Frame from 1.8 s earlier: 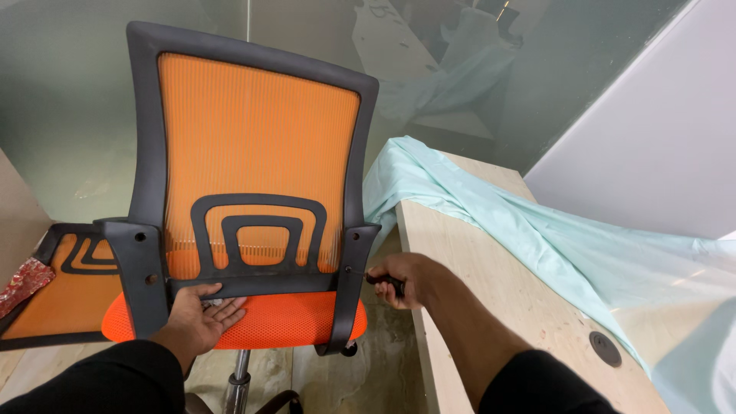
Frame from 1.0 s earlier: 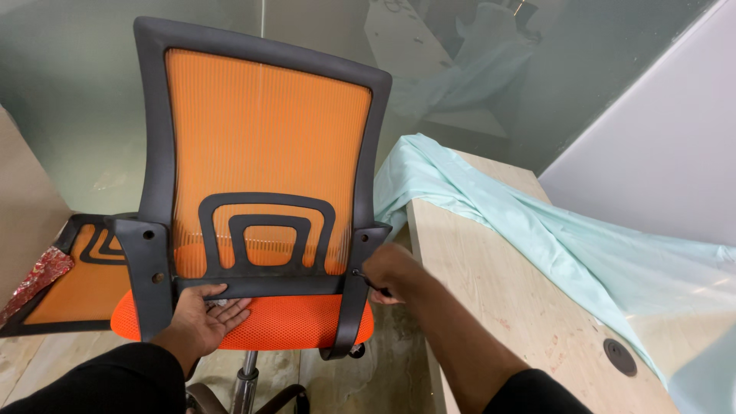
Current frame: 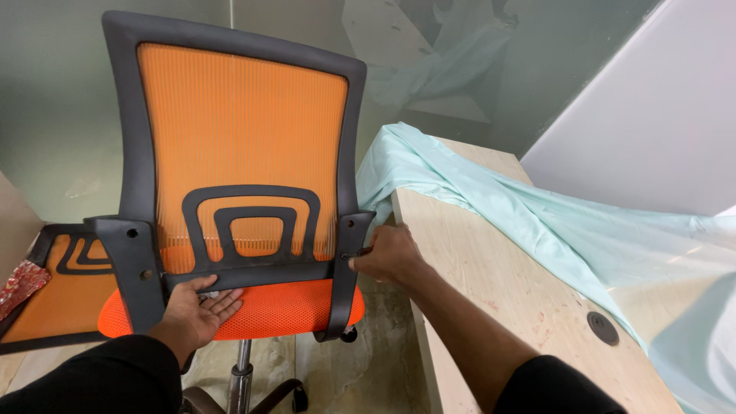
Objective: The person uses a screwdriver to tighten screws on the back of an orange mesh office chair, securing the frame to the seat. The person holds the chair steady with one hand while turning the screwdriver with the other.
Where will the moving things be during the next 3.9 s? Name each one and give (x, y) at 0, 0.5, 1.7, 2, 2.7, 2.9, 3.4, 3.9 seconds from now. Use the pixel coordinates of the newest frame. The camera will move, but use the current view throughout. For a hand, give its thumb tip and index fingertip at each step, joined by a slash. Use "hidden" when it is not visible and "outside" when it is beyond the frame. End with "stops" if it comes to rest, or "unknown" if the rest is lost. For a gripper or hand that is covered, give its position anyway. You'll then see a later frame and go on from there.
left hand: (214, 278)/(217, 284) (210, 270)/(214, 277) (207, 268)/(216, 275) stops
right hand: (360, 256)/(374, 255) (351, 262)/(354, 259) (372, 268)/(380, 266) (363, 256)/(369, 252) (363, 268)/(367, 262) (364, 259)/(375, 262) (359, 282)/(372, 284) (362, 262)/(367, 269)

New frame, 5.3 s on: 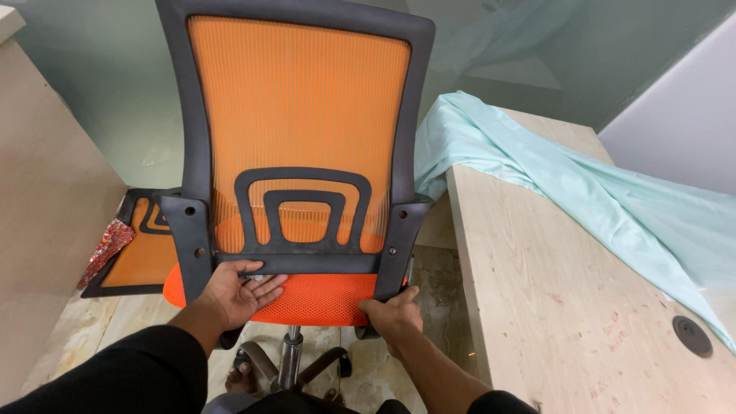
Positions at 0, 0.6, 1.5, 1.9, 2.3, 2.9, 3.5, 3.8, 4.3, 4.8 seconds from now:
orange mesh office chair: (299, 178) (305, 178) (313, 179) (319, 184) (325, 188) (320, 183) (323, 197) (323, 191) (330, 183) (330, 179)
black and red screwdriver: hidden hidden hidden hidden hidden hidden (368, 309) (330, 270) (330, 262) (339, 254)
left hand: (256, 265)/(262, 267) (260, 282)/(272, 279) (231, 310)/(192, 264) (185, 263)/(195, 280) (203, 278)/(207, 289) (200, 280)/(211, 286) (198, 290)/(206, 302) (202, 288)/(205, 299) (209, 292)/(212, 318) (210, 285)/(228, 322)
right hand: (361, 307)/(421, 289) (361, 311)/(421, 296) (363, 315)/(422, 301) (368, 320)/(418, 309) (380, 322)/(423, 305) (383, 314)/(418, 304) (349, 307)/(348, 316) (310, 261)/(311, 264) (314, 253)/(318, 260) (312, 254)/(314, 259)

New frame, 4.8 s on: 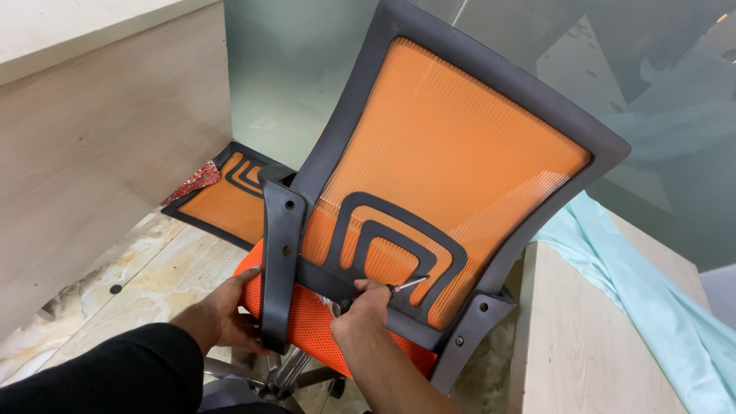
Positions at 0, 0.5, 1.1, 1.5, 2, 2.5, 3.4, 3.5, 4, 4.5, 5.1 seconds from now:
orange mesh office chair: (408, 213) (410, 217) (399, 222) (387, 211) (378, 204) stops
black and red screwdriver: (386, 292) (377, 296) (374, 310) (409, 323) (455, 363) (453, 376) (453, 377) (456, 370) (480, 367) (470, 369) (457, 349)
left hand: (256, 265)/(254, 304) (261, 263)/(273, 305) (243, 274)/(252, 288) (230, 258)/(240, 283) (234, 262)/(243, 276) (233, 260)/(235, 280) (233, 259)/(237, 280) (235, 261)/(242, 277) (233, 266)/(233, 284) (239, 264)/(235, 285) (235, 270)/(244, 282)
right hand: (361, 281)/(360, 285) (359, 281)/(360, 285) (354, 306)/(353, 317) (394, 335)/(394, 336) (453, 381)/(466, 372) (448, 391)/(460, 382) (456, 396)/(459, 386) (457, 386)/(460, 380) (494, 371)/(508, 379) (472, 390)/(491, 385) (458, 365)/(459, 378)

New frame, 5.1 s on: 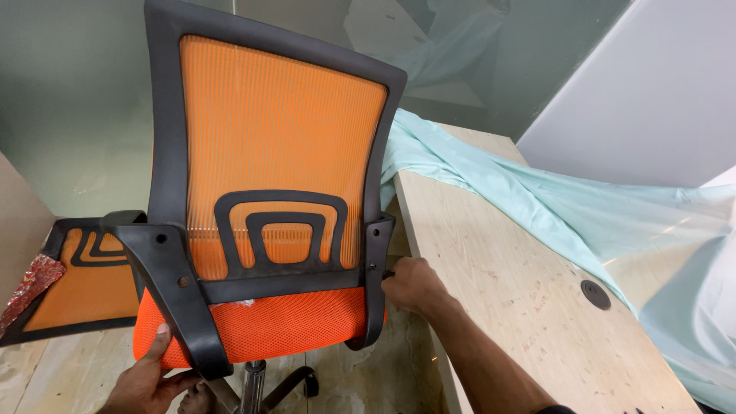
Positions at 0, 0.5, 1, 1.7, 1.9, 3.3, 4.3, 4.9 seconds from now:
right hand: (395, 284)/(401, 293) (393, 288)/(401, 270) (393, 276)/(395, 287) (397, 295)/(413, 294) (408, 282)/(419, 270) (414, 265)/(430, 273) (395, 274)/(402, 277) (398, 278)/(407, 273)

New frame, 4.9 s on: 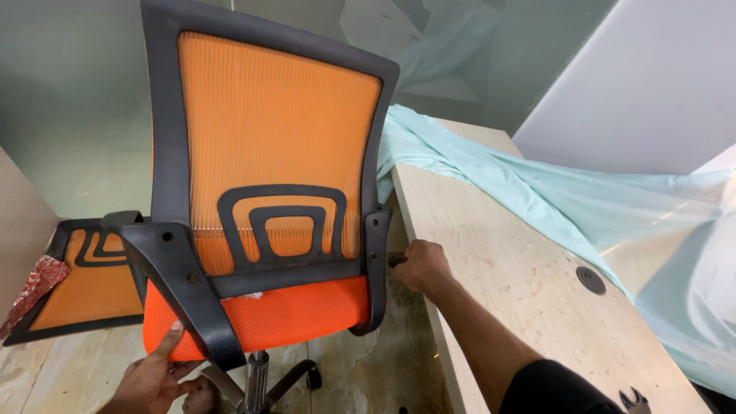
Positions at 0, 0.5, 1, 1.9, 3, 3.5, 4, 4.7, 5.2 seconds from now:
black and red screwdriver: (396, 260) (399, 272) (403, 275) (401, 270) (405, 267) (409, 301) (396, 288) (393, 276) (393, 279)
left hand: (176, 325)/(182, 338) (174, 333)/(178, 344) (174, 330)/(182, 339) (174, 321)/(185, 334) (178, 333)/(186, 347) (174, 331)/(185, 345) (171, 328)/(186, 346) (177, 337)/(188, 356) (192, 296)/(176, 303)
right hand: (399, 270)/(409, 265) (402, 261)/(400, 274) (407, 274)/(412, 289) (413, 263)/(406, 274) (404, 272)/(416, 271) (401, 325)/(413, 331) (381, 287)/(384, 290) (375, 281)/(386, 281) (372, 284)/(379, 284)

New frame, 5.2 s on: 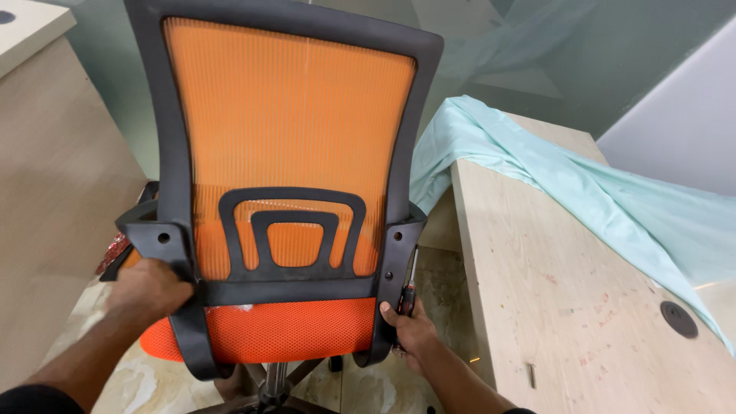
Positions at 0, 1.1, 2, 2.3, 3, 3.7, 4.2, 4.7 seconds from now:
orange mesh office chair: (290, 195) (291, 196) (286, 194) (275, 190) (277, 193) (275, 192) (278, 191) (272, 197)
black and red screwdriver: (407, 299) (409, 295) (408, 300) (403, 297) (405, 303) (404, 308) (403, 313) (392, 283)
left hand: (190, 293)/(176, 298) (296, 278)/(295, 284) (286, 284)/(289, 282) (284, 281)/(283, 281) (276, 282)/(275, 290) (272, 281)/(273, 288) (271, 282)/(270, 290) (272, 277)/(276, 282)
right hand: (381, 303)/(392, 302) (382, 305)/(397, 304) (402, 314)/(410, 298) (401, 315)/(408, 303) (410, 316)/(405, 314) (414, 329)/(405, 309) (410, 354)/(405, 320) (403, 299)/(404, 297)

